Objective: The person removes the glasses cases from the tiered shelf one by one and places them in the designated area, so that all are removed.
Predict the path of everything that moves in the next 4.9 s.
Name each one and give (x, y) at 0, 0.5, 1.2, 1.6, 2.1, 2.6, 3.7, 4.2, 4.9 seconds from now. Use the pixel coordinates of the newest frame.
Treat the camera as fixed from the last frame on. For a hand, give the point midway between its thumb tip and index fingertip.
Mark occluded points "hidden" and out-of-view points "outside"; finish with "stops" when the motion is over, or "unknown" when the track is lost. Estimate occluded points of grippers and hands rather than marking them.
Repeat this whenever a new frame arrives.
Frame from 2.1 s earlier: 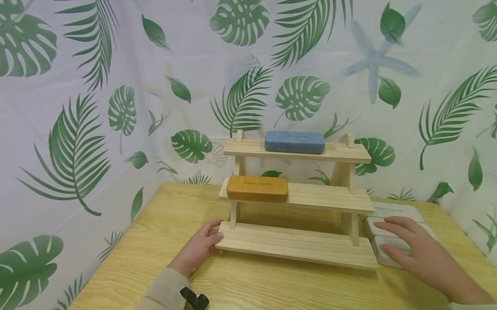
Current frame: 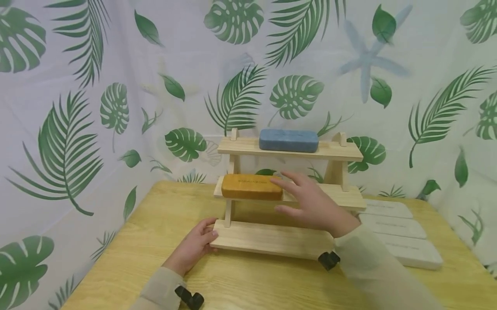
orange glasses case: (252, 187) (252, 187) (252, 187) (252, 187) (253, 190) (259, 193) (292, 202) (308, 207) (337, 216)
right hand: (279, 190) (267, 183) (255, 184) (253, 186) (254, 186) (261, 190) (292, 201) (307, 205) (333, 214)

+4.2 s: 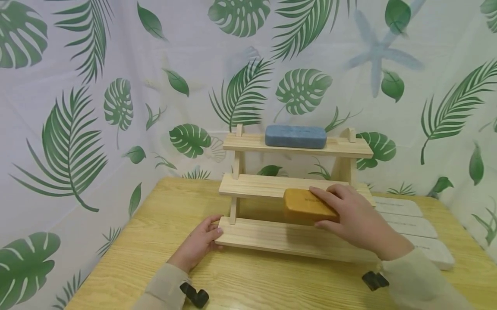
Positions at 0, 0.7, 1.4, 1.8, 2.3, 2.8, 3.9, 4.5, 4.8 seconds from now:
orange glasses case: (315, 205) (345, 215) (392, 240) (413, 254) (415, 264) (415, 273) stops
right hand: (314, 203) (341, 212) (384, 235) (402, 248) (405, 257) (406, 264) (407, 260) (404, 259) (401, 256)

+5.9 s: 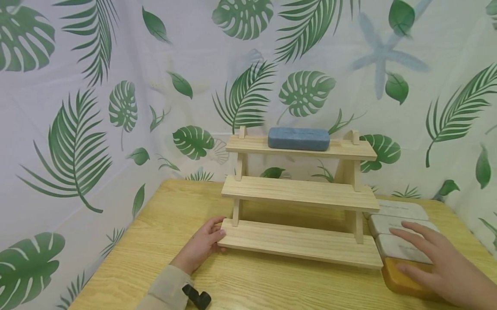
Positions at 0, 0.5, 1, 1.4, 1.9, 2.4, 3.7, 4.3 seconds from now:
right hand: (387, 239) (375, 231) (360, 222) (352, 216) (350, 204) (343, 184) (311, 140) (297, 132)

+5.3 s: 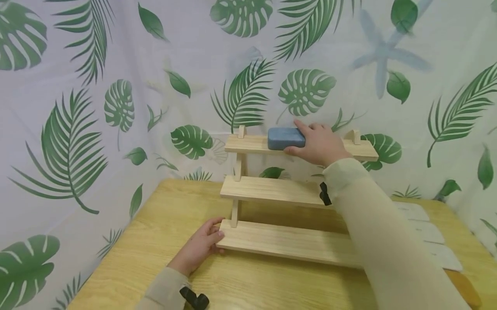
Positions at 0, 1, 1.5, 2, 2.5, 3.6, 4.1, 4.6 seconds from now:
blue glasses case: (298, 139) (299, 140) (300, 142) (301, 145) (302, 147) (312, 174) (322, 193) (341, 208)
right hand: (294, 138) (295, 140) (297, 142) (297, 144) (298, 146) (310, 173) (319, 190) (337, 203)

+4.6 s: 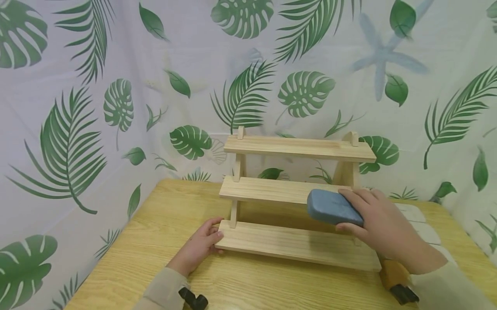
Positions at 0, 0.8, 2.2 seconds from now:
blue glasses case: (340, 209) (370, 241) (426, 305)
right hand: (336, 204) (357, 231) (407, 295)

